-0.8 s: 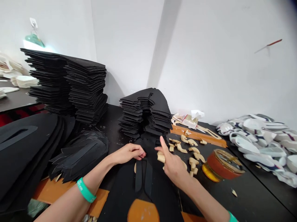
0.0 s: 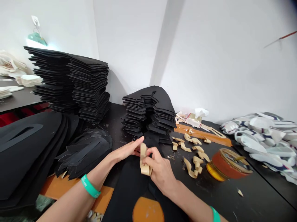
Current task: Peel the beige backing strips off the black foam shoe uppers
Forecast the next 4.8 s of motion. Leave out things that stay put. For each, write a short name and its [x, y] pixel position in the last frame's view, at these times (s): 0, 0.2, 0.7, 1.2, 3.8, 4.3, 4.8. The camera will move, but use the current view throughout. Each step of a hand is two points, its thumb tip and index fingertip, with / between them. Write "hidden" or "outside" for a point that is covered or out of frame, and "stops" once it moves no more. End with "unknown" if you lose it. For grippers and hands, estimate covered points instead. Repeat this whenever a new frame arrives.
black foam shoe upper with eyelet patch: [144, 182] [145, 180] [148, 178] [147, 179] hidden outside outside
curled beige backing strips: [145, 162] [150, 184] [149, 200] [146, 201] [164, 107] [200, 156] [196, 203]
plain black foam shoe upper: [151, 94] [151, 94] [151, 94] [151, 94] [151, 94] [160, 118] [146, 175]
dark U-shaped eyelet patch: [88, 149] [88, 149] [88, 149] [88, 149] [88, 149] [87, 155] [92, 155]
left hand: [144, 137]/[149, 154] [148, 142]/[150, 154] [148, 155]/[150, 155] [147, 161]/[149, 157] unknown
right hand: [148, 163]/[144, 165] [153, 179]/[150, 183] [152, 185]/[150, 193] [150, 186]/[146, 193] [165, 111]/[164, 107] [198, 156]/[189, 154] [185, 208]/[180, 198]

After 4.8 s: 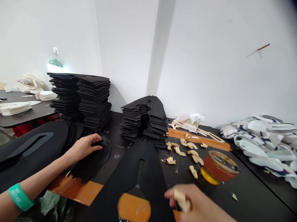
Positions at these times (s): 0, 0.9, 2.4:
plain black foam shoe upper: [139, 176] [143, 169] [143, 169]
dark U-shaped eyelet patch: [93, 157] [121, 165] [135, 154]
left hand: [103, 146]/[100, 142] [131, 155]/[131, 144] [190, 180]/[192, 164]
right hand: [170, 204]/[168, 196] [184, 151]/[182, 137] [277, 199]/[236, 170]

